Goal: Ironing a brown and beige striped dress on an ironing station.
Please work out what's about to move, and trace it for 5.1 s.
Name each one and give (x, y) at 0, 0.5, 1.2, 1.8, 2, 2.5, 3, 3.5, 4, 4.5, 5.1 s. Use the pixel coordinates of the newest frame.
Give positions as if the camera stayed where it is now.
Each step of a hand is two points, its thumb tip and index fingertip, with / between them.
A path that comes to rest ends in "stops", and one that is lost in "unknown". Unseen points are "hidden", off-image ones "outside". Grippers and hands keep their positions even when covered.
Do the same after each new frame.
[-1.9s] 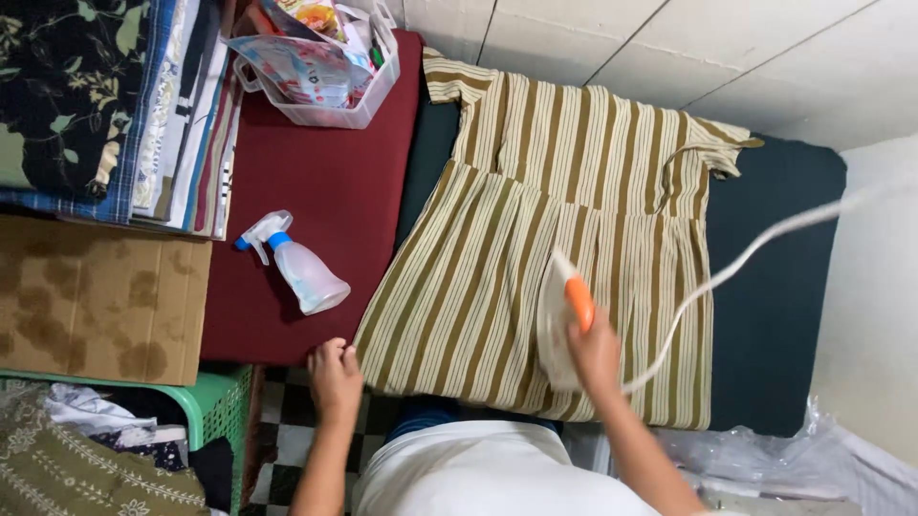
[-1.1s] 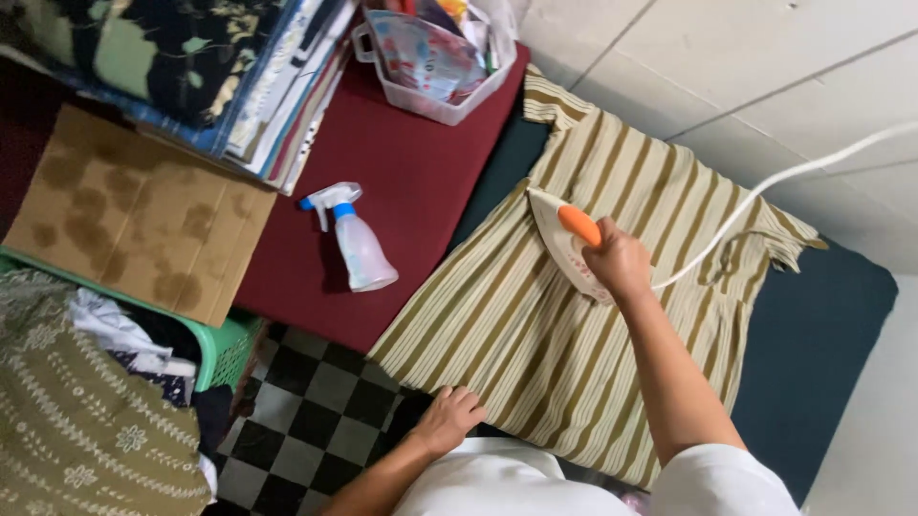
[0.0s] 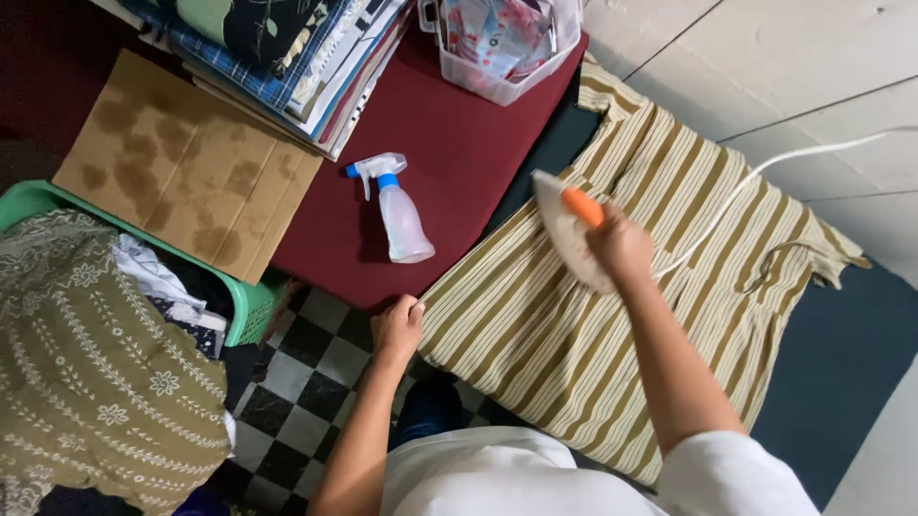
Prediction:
white iron with orange handle: (578, 232) (523, 315) (572, 295) (616, 250) (584, 277) (601, 208) (593, 209) (548, 258) (532, 287) (611, 227) (560, 340)
brown and beige striped dress: (638, 280) (651, 298) stops
left hand: (422, 302)/(416, 305) (429, 311)/(417, 304) (494, 401)/(498, 404) (490, 403)/(493, 406) (490, 389)/(489, 385) (458, 338)/(457, 305) (460, 342)/(456, 304) (458, 345)/(453, 305) (456, 347)/(431, 297) (452, 349)/(421, 296) (467, 353)/(467, 312)
right hand: (589, 227)/(596, 216) (528, 320)/(524, 305) (573, 305)/(567, 280) (623, 248)/(621, 237) (596, 277)/(592, 259) (614, 203)/(622, 194) (609, 204)/(610, 197) (565, 245)/(560, 235) (542, 291)/(537, 273) (618, 227)/(627, 216) (566, 354)/(562, 338)

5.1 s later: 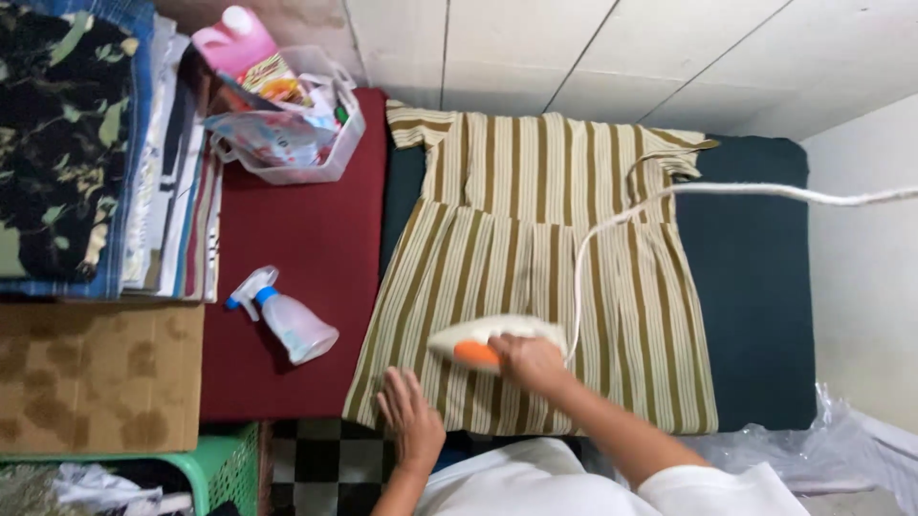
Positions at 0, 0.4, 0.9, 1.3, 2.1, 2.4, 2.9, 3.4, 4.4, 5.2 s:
white iron with orange handle: (496, 345) (532, 251) (557, 426) (571, 328) (554, 392) (559, 360) (627, 415) (747, 345) (783, 288) (783, 288)
brown and beige striped dress: (538, 269) (538, 269) (538, 269) (538, 269) (538, 269) (538, 269) (538, 269) (538, 269) (551, 279) (538, 329)
left hand: (428, 404)/(405, 370) (460, 403)/(437, 364) (468, 384)/(475, 363) (513, 442)/(523, 424) (511, 455)/(520, 453) (491, 429)/(509, 415) (520, 414)/(527, 374) (440, 340)/(428, 308) (374, 352)/(356, 341) (383, 367)/(373, 366)
right hand: (507, 355)/(497, 343) (541, 253)/(538, 237) (553, 443)/(560, 428) (579, 332)/(593, 325) (553, 398)/(574, 385) (557, 366)/(578, 358) (626, 427)/(648, 414) (769, 346)/(784, 346) (723, 374)/(715, 358) (790, 336)/(795, 333)

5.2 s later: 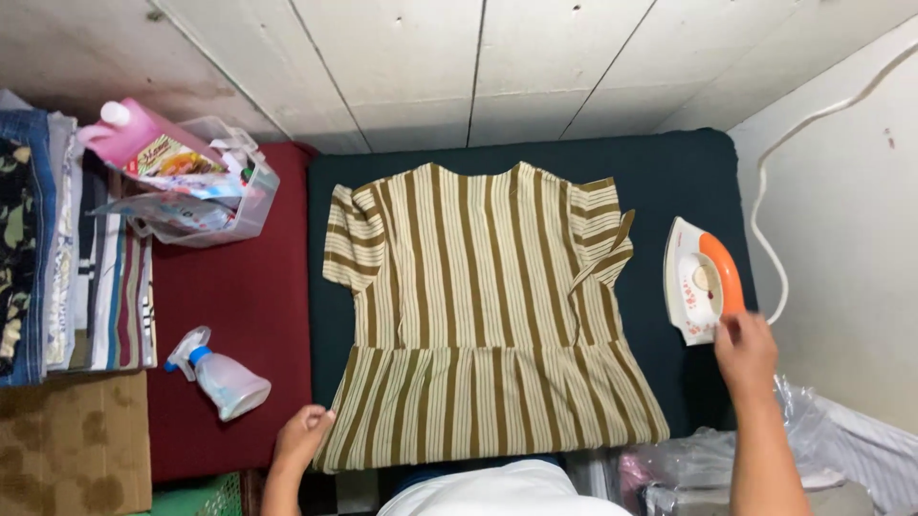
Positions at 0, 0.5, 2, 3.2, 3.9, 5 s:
white iron with orange handle: (704, 281) (678, 273) (427, 194) (526, 236) (548, 258) (551, 218)
brown and beige striped dress: (485, 351) (485, 348) (454, 324) (454, 324) (454, 324) (457, 312)
left hand: (333, 416)/(326, 415) (354, 304)/(343, 299) (347, 283)/(338, 260) stops
right hand: (719, 327)/(724, 323) (680, 280)/(695, 277) (430, 197)/(444, 180) (532, 236)/(547, 215) (550, 254)/(569, 245) (607, 245)/(610, 234)

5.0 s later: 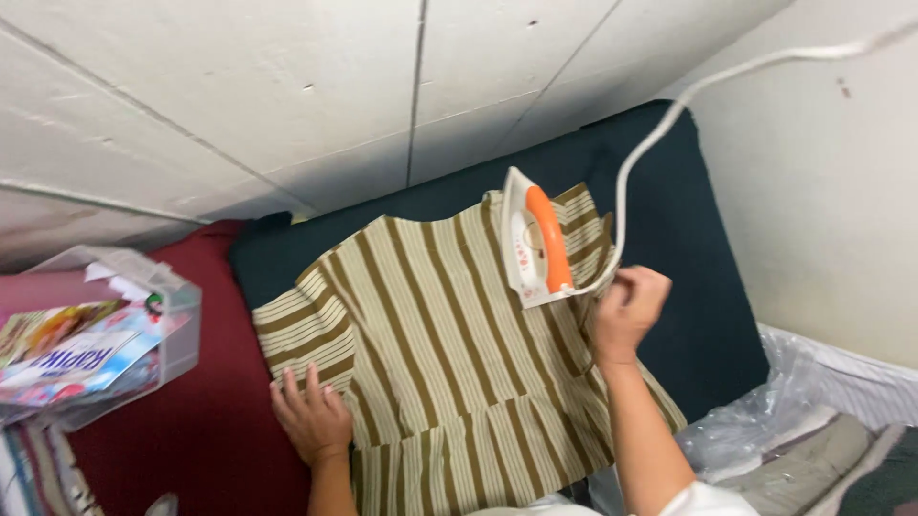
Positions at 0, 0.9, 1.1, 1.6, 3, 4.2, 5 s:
white iron with orange handle: (535, 241) (535, 241) (535, 241) (538, 246) (557, 293) (589, 333) (480, 280)
left hand: (328, 386)/(313, 364) (323, 391)/(308, 368) (326, 390)/(311, 367) (333, 388)/(317, 366) (334, 389)/(321, 369) (325, 386)/(310, 364) (346, 433)/(326, 427)
right hand: (616, 279)/(618, 269) (624, 245)/(643, 234) (635, 231)/(639, 225) (537, 239)/(555, 218) (558, 284)/(571, 270) (604, 338)/(609, 324) (487, 288)/(485, 268)

